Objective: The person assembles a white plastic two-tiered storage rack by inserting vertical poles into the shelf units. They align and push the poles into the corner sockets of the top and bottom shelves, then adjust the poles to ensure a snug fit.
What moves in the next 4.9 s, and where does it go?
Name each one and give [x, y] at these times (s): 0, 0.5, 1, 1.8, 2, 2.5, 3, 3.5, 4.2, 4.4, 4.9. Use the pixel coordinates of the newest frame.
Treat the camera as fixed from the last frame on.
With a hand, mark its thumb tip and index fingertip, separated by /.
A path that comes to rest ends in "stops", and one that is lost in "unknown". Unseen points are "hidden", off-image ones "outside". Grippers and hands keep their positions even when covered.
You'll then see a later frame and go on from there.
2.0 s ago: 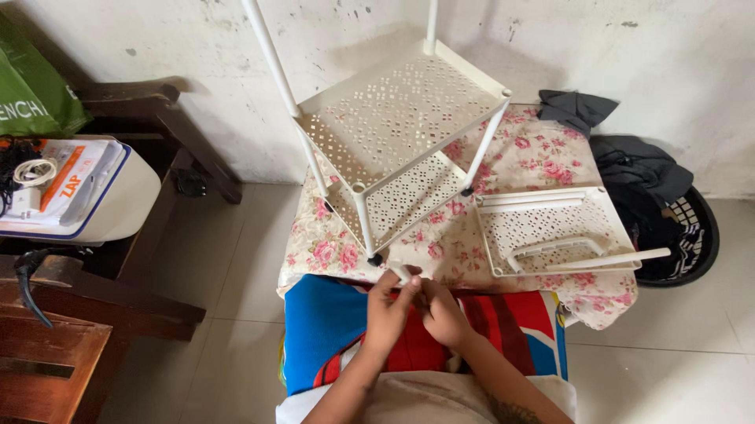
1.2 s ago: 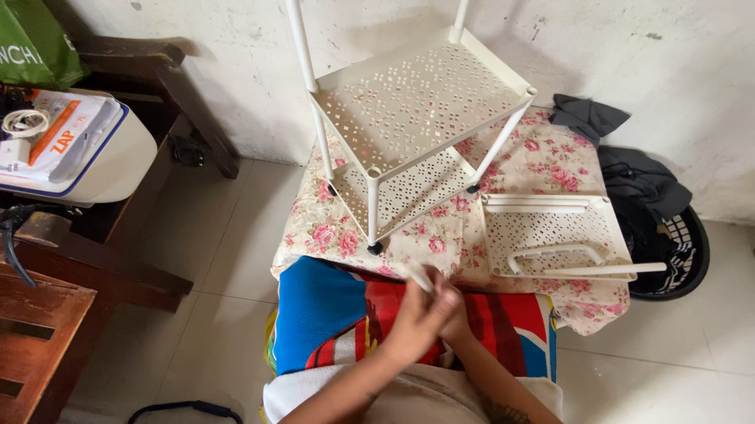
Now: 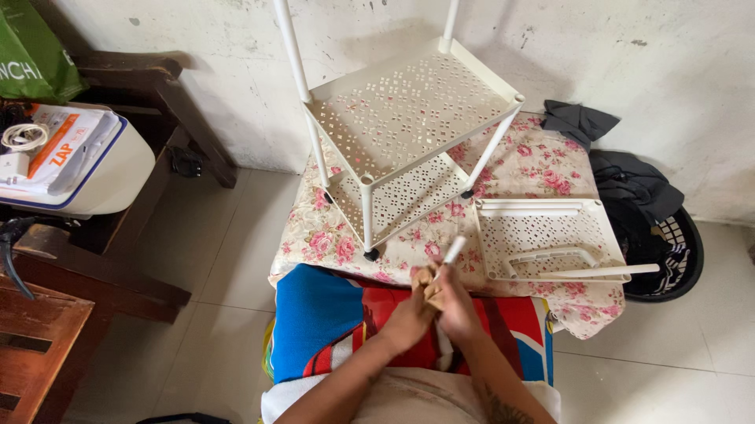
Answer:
white plastic pole: [441, 273] [456, 306] [458, 311] [441, 290] [430, 277] [430, 274] [451, 292] [445, 283] [433, 271] [439, 267] [436, 272]
small brown rag: [429, 289] [482, 281] [501, 279] [484, 279] [468, 280] [427, 284] hidden hidden hidden [433, 276] [425, 277]
left hand: [433, 302]/[424, 287] [449, 323]/[439, 324] [446, 331]/[439, 331] [437, 311]/[434, 315] [429, 302]/[425, 300] [429, 305]/[429, 292] [436, 312]/[430, 313] [429, 300]/[437, 314] [420, 290]/[428, 303] [425, 296]/[425, 295] [420, 299]/[414, 291]
right hand: [447, 272]/[431, 268] [507, 262]/[481, 277] [531, 268]/[507, 275] [511, 273]/[489, 268] [432, 276]/[413, 270] [421, 287]/[419, 270] [479, 261]/[472, 262] [457, 265]/[441, 271] [464, 265]/[444, 264] [432, 277]/[423, 275] [425, 276]/[417, 276]

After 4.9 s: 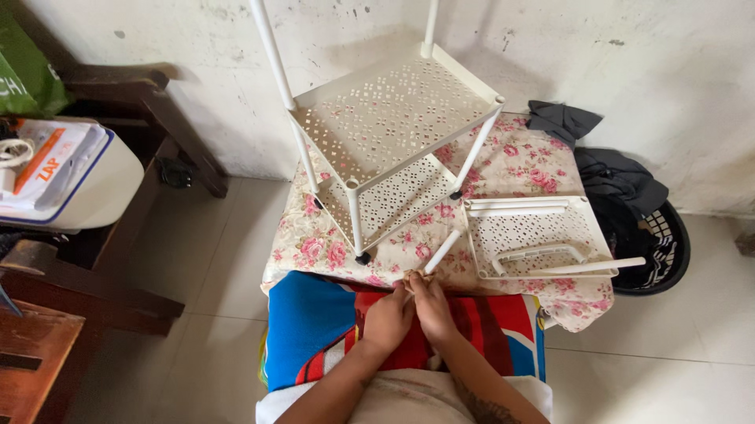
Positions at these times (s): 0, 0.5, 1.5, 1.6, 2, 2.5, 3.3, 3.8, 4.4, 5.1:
white plastic pole: [427, 272] [439, 284] [444, 299] [444, 299] [436, 267] [438, 244] [458, 269] [391, 275] [380, 289] [379, 289]
small brown rag: [416, 277] [439, 275] [490, 270] [492, 270] [455, 279] [413, 289] hidden hidden hidden hidden
left hand: [411, 299]/[405, 291] [420, 309]/[414, 300] [427, 316]/[429, 330] [426, 314]/[429, 330] [413, 296]/[419, 307] [419, 301]/[423, 309] [420, 304]/[417, 313] [413, 295]/[406, 274] [400, 286]/[397, 282] [410, 294]/[395, 279]
right hand: [416, 276]/[408, 276] [512, 255]/[496, 253] [497, 252]/[489, 266] [496, 254]/[486, 264] [433, 268]/[418, 281] [421, 273]/[406, 285] [459, 263]/[443, 268] [414, 301]/[412, 289] [416, 300]/[419, 292] [415, 306]/[416, 298]

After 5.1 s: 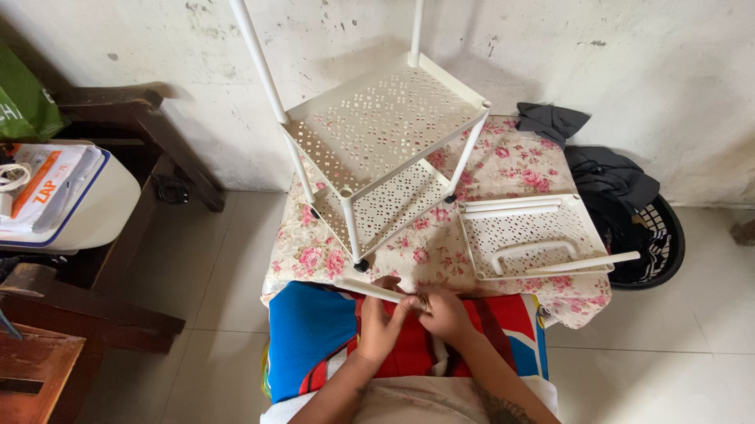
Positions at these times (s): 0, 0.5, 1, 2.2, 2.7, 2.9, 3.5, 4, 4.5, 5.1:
white plastic pole: [380, 293] [379, 286] [395, 287] [406, 292] [429, 276] [436, 289] [446, 320] [448, 315] stops
small brown rag: hidden [418, 304] hidden hidden [422, 289] [427, 293] [483, 281] [490, 279] [493, 276] [477, 282]
left hand: [410, 298]/[395, 283] [409, 294]/[395, 278] [420, 304]/[411, 278] [420, 303]/[420, 294] [419, 299]/[420, 293] [426, 311]/[423, 313] [440, 323]/[443, 326] [434, 327]/[436, 329] [425, 317]/[428, 336] [433, 322]/[435, 331]
right hand: [416, 310]/[417, 302] [416, 311]/[415, 302] [412, 308]/[412, 303] [408, 309]/[402, 294] [447, 271]/[428, 285] [437, 272]/[426, 278] [512, 263]/[492, 286] [515, 264]/[496, 278] [523, 266]/[496, 278] [500, 264]/[476, 275]

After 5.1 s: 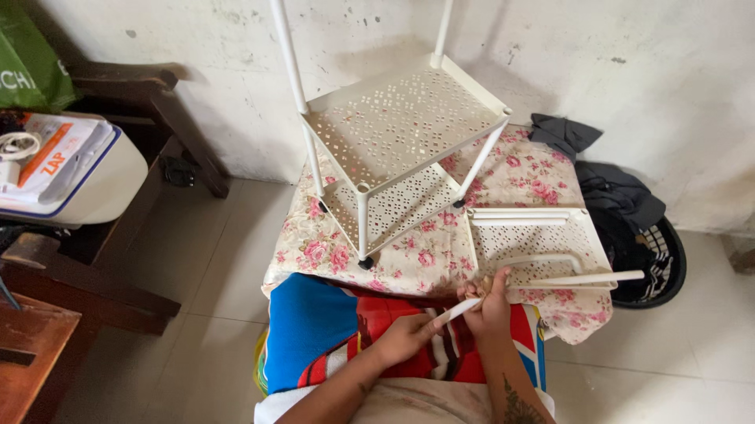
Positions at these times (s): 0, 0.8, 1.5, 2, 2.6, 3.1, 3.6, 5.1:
white plastic pole: [451, 314] [468, 277] [398, 296] [395, 293] [399, 290] [401, 293] [406, 298] [300, 211]
small brown rag: [483, 286] [435, 300] hidden hidden hidden hidden [454, 293] hidden
left hand: [437, 323]/[438, 333] [434, 318]/[437, 325] [401, 289]/[406, 286] [398, 289]/[399, 292] [409, 296]/[400, 278] [416, 298]/[409, 288] [419, 303]/[412, 291] [326, 221]/[329, 201]
right hand: [507, 270]/[483, 279] [447, 275]/[442, 288] [415, 308]/[417, 295] [423, 312]/[426, 308] [422, 304]/[426, 300] [412, 319]/[417, 314] [472, 271]/[453, 271] [441, 182]/[454, 141]

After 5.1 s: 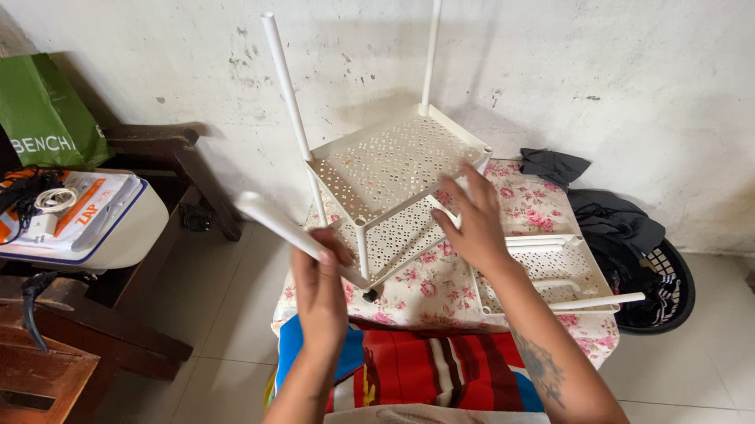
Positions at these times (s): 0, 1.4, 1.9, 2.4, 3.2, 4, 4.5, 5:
white plastic tiered rack: [398, 174] [412, 173] stops
white plastic pole: [307, 241] [343, 138] [378, 143] [357, 142] [361, 146] [362, 141] [359, 143] [360, 151]
left hand: [329, 250]/[332, 233] [352, 144]/[364, 131] [382, 143]/[391, 167] [354, 141]/[369, 161] [356, 142]/[379, 164] [360, 144]/[377, 171] [353, 146]/[363, 179] [355, 164]/[374, 187]
right hand: [434, 214]/[443, 177] [421, 201]/[431, 189] stops

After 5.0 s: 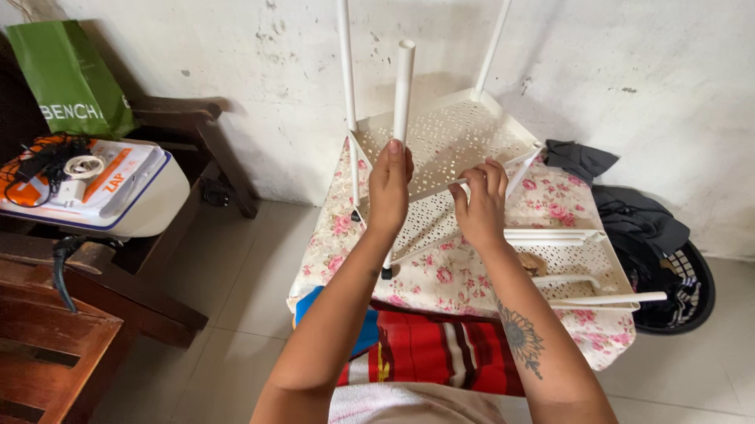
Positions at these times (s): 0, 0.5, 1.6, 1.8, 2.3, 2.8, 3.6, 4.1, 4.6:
white plastic pole: [399, 130] [399, 121] [399, 124] [398, 128] [345, 113] [338, 112] stops
white plastic pole: [537, 243] [537, 243] [537, 243] [537, 243] [537, 243] [537, 243] [545, 246] [504, 272] [473, 269]
left hand: [392, 143]/[408, 167] [393, 141]/[406, 168] [401, 142]/[402, 173] [403, 143]/[406, 171] [383, 212]/[348, 194] [376, 210]/[343, 187] [419, 283]/[420, 268] [440, 285]/[454, 292] [446, 300]/[453, 297]
right hand: [453, 185]/[463, 174] [453, 186]/[464, 173] [451, 184]/[464, 173] [451, 185]/[463, 174] [416, 178]/[428, 173] [452, 190]/[454, 177] [502, 259]/[497, 245] [481, 290]/[476, 274] [486, 286]/[485, 278]

